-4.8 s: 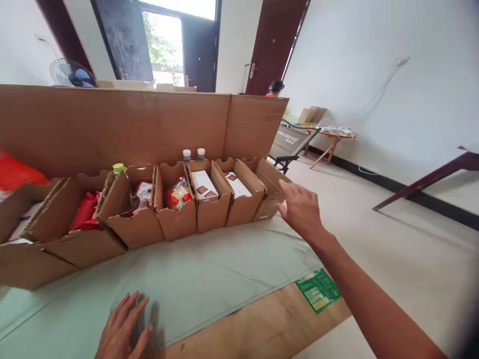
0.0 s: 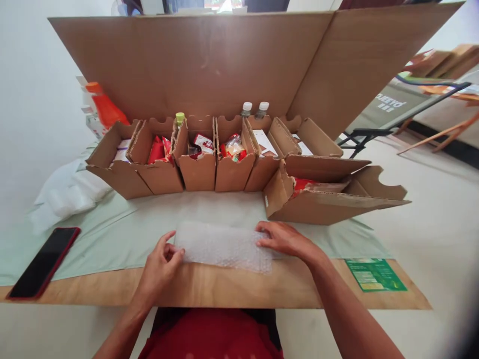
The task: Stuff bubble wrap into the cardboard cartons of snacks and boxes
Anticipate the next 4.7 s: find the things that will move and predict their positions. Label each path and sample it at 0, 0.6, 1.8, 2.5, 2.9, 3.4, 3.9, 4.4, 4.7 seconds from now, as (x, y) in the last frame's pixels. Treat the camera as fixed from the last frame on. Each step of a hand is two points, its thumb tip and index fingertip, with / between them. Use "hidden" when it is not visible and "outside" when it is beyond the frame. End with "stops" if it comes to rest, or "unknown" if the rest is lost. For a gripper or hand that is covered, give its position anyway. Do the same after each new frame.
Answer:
bubble wrap strip: (223, 246) (225, 248) (227, 254) (224, 236) (221, 239) (220, 243) (221, 253) (219, 258) (216, 247)
left hand: (181, 248)/(173, 233) (210, 260)/(212, 237) (199, 260)/(218, 237) (212, 257)/(220, 244) (207, 272)/(219, 264) (205, 262)/(212, 252) (204, 266)/(211, 257) (208, 268)/(216, 257) (201, 250)/(203, 241)
right hand: (260, 242)/(262, 240) (233, 260)/(226, 241) (233, 293)/(226, 277) (240, 278)/(226, 266) (238, 270)/(224, 267) (236, 268)/(226, 261) (239, 274)/(233, 261) (235, 275)/(229, 262) (230, 258)/(222, 249)

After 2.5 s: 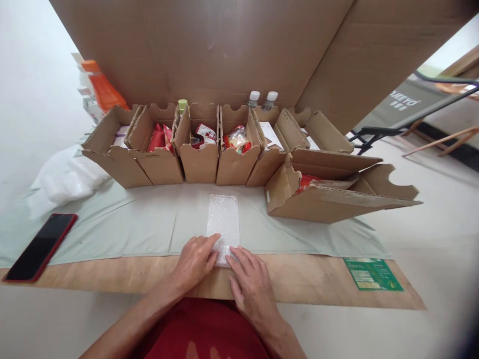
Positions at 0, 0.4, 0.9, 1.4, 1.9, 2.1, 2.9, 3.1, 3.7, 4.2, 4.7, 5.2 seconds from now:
cardboard carton of red snack packets: (333, 188) (333, 188) (333, 188) (333, 188) (333, 188) (333, 188) (333, 188) (333, 188) (344, 206) (344, 189) (331, 203) (284, 202)
bubble wrap strip: (223, 229) (221, 231) (220, 236) (220, 245) (218, 251) (215, 240) (248, 263) (379, 243) (321, 194) (298, 205) stops
left hand: (211, 249)/(220, 236) (205, 264)/(218, 256) (203, 253)/(211, 244) (202, 258)/(210, 249) (206, 260)/(215, 249) (200, 242)/(202, 233) (239, 257)/(241, 243) (298, 212)/(318, 191) (304, 208)/(326, 211) (282, 213)/(282, 180) (297, 224)/(283, 190) (233, 224)/(226, 199)
right hand: (238, 271)/(225, 258) (236, 263)/(223, 259) (235, 261)/(225, 254) (237, 267)/(232, 254) (233, 268)/(227, 255) (229, 250)/(221, 242) (268, 270)/(258, 262) (407, 251)/(391, 241) (342, 187)/(332, 189) (441, 195)/(426, 186) (356, 223)/(350, 218) (296, 229)/(292, 225)

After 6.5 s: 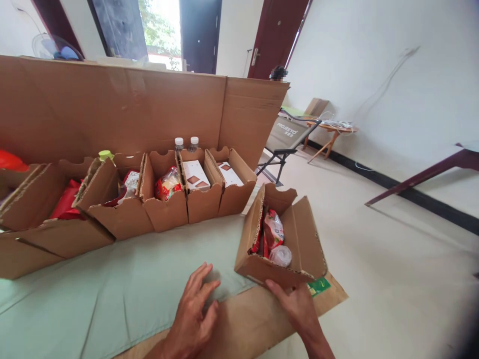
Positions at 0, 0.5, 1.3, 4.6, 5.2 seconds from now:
cardboard carton of red snack packets: (278, 239) (275, 188) (260, 181) stops
cardboard carton holding a white box: (233, 182) (233, 182) (233, 182) (189, 278) (209, 269)
left hand: (208, 299)/(220, 285) (205, 305)/(218, 298) (206, 307)/(219, 298) (145, 336)/(128, 288) (157, 315)/(143, 268)
right hand: (269, 280)/(275, 275) (276, 211)/(275, 202) (269, 211)/(272, 206) (238, 282)/(229, 260) (249, 293)/(240, 263)

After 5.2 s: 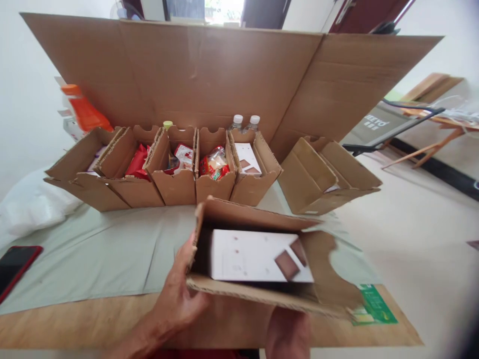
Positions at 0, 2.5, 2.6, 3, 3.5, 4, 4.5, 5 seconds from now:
cardboard carton holding a white box: (266, 261) (241, 209) stops
bubble wrap strip: hidden hidden hidden hidden (54, 187) (89, 288) (178, 281) (170, 306)
left hand: (211, 284)/(200, 239) (188, 270)/(188, 239) (171, 267)/(175, 243) (64, 227)/(62, 215) (51, 185)/(48, 184) (51, 278)/(46, 283) (147, 278)/(154, 246) (150, 318)/(175, 288)

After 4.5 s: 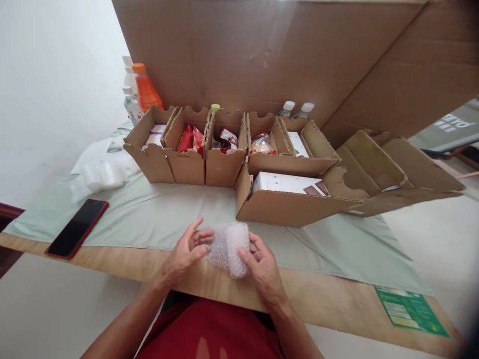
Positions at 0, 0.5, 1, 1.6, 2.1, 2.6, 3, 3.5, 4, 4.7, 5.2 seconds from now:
bubble wrap strip: (231, 248) (225, 266) (216, 274) (237, 261) (260, 252) (263, 255) (260, 253) (218, 258) (213, 236) (213, 230) (212, 237)
left hand: (206, 240)/(201, 218) (221, 268)/(229, 253) (195, 270)/(204, 259) (190, 251)/(187, 251) (217, 243)/(217, 231) (218, 239)/(217, 237) (203, 241)/(200, 245) (211, 195)/(217, 189) (190, 284)/(203, 256) (202, 271)/(209, 249) (202, 260)/(208, 248)
right hand: (241, 246)/(239, 232) (279, 255)/(250, 244) (259, 270)/(273, 246) (302, 261)/(309, 245) (299, 264)/(297, 248) (347, 277)/(345, 265) (316, 258)/(312, 258) (232, 313)/(225, 283) (235, 279)/(225, 259) (236, 270)/(220, 266) (232, 271)/(221, 263)

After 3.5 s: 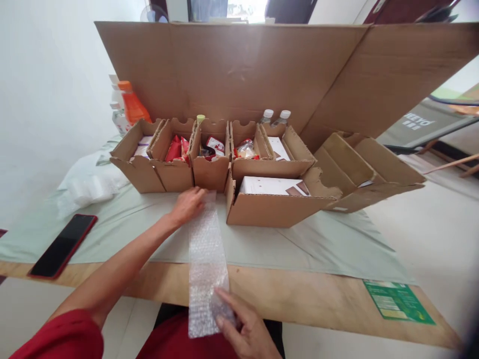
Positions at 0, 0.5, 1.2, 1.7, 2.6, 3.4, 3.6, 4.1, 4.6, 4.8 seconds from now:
bubble wrap strip: (207, 264) (201, 243) (201, 236) (201, 243) (207, 268) (205, 279) (217, 283) (271, 173) (238, 182) (239, 181)
left hand: (199, 202)/(204, 195) (178, 294)/(192, 263) (190, 279)/(196, 256) (190, 268)/(196, 255) (194, 276)/(198, 261) (202, 285)/(207, 273) (211, 287)/(220, 273) (220, 261)/(228, 251) (222, 265)/(231, 258) (226, 267)/(232, 260)
right hand: (222, 320)/(215, 290) (221, 284)/(213, 265) (224, 275)/(208, 273) (221, 277)/(209, 270) (225, 284)/(219, 270) (221, 286)/(223, 262) (230, 294)/(223, 281) (285, 168)/(283, 169) (238, 175)/(241, 179) (238, 183)/(234, 183)

